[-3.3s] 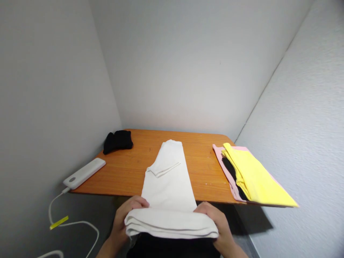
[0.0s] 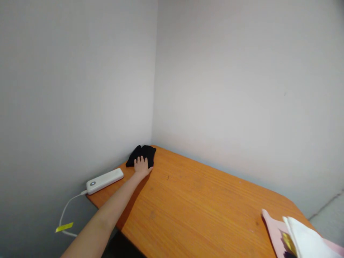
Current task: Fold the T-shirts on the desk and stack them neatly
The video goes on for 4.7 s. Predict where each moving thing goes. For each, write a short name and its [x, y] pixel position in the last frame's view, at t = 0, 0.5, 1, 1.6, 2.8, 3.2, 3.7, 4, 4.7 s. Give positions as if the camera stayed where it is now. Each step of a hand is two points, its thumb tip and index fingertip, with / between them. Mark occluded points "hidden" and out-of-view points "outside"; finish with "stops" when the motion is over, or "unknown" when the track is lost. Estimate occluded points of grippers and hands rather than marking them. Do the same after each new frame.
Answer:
black T-shirt with white logo: [142, 155] [167, 192] [166, 216] [162, 253] outside [190, 232] [187, 213] [187, 212] [185, 219]
left hand: [153, 167]/[148, 159] [143, 206]/[155, 201] [178, 250]/[173, 256] [153, 253]/[152, 252] [146, 156]/[149, 150] [175, 174]/[174, 166] [173, 172]/[171, 165] [173, 171]/[173, 164] outside

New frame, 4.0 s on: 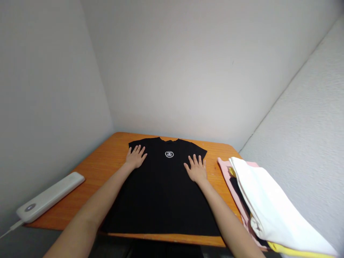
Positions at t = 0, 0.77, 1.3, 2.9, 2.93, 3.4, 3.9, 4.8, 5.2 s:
black T-shirt with white logo: [167, 183] [164, 190] [165, 193] [160, 191] [160, 191] [155, 187] [155, 175] [165, 164] [159, 180]
left hand: [147, 154]/[145, 147] [225, 257]/[221, 216] [217, 235]/[212, 232] unknown
right hand: [185, 163]/[190, 156] [202, 148]/[204, 147] [202, 149]/[205, 150] [149, 156]/[156, 148] [149, 156]/[156, 148] [149, 158]/[153, 149] [147, 159]/[152, 149] [133, 199]/[136, 193] [150, 149]/[148, 151]

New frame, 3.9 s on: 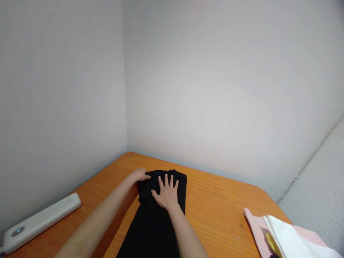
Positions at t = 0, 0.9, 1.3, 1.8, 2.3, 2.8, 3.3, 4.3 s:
black T-shirt with white logo: [157, 215] [170, 203] [160, 227] [158, 231] outside outside outside outside
left hand: [150, 176]/[148, 173] [166, 196]/[167, 190] [152, 205]/[163, 191] [157, 214]/[161, 195] [130, 240]/[142, 220] outside unknown
right hand: [152, 190]/[160, 177] outside/[127, 245] [156, 180]/[154, 180] [158, 189]/[160, 179] [165, 256]/[162, 230] outside unknown

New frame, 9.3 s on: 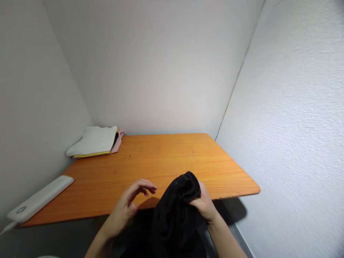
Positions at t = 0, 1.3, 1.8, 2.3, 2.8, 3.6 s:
black T-shirt with white logo: [175, 211] outside outside [172, 203] [169, 181] [166, 179]
left hand: [135, 206]/[152, 191] [98, 244]/[104, 236] outside [118, 152]/[109, 142] [147, 162]/[142, 156] [151, 157]/[147, 151]
right hand: [183, 198]/[182, 188] [252, 215]/[247, 208] unknown

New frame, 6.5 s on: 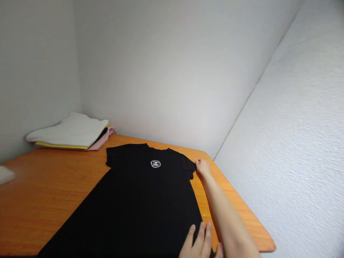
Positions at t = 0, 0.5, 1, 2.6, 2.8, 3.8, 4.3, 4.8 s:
black T-shirt with white logo: [142, 204] [141, 205] [140, 207] [139, 205] [131, 209] [133, 195] [142, 185] [141, 189]
right hand: [196, 160]/[197, 162] [195, 162]/[196, 165] [185, 142]/[187, 144] [138, 161]/[146, 153] [134, 164]/[143, 154] [126, 167]/[139, 155] [105, 187]/[123, 166] [72, 225]/[98, 186]

